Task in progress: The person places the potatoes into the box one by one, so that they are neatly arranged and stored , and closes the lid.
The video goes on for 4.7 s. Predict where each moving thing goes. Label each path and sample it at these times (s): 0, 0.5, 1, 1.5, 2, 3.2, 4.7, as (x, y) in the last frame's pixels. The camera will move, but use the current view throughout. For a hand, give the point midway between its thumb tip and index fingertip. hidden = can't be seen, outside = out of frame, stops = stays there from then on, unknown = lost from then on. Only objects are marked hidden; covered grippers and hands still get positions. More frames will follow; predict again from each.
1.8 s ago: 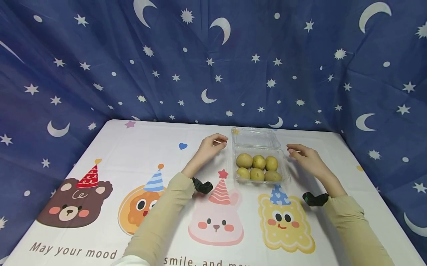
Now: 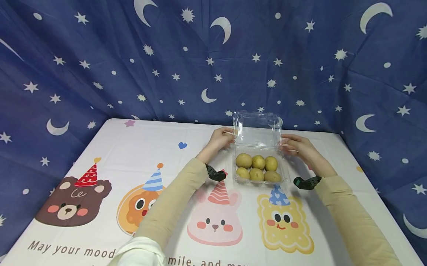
clear plastic clamshell box: (258, 149) (260, 148) (261, 149) (262, 154) (262, 160) (260, 164) (260, 165)
left hand: (233, 134) (234, 133) (234, 134) (234, 133) (235, 140) (233, 160) (235, 169)
right hand: (282, 138) (284, 136) (287, 136) (292, 138) (293, 146) (289, 167) (285, 173)

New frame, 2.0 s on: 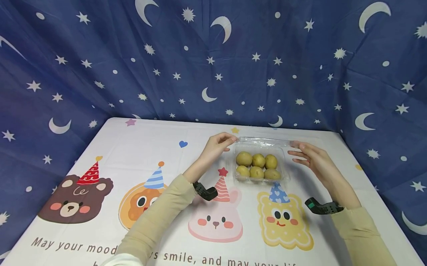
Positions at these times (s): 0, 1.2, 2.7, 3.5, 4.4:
left hand: (235, 139) (233, 158) (235, 167) stops
right hand: (293, 145) (289, 165) (285, 171) stops

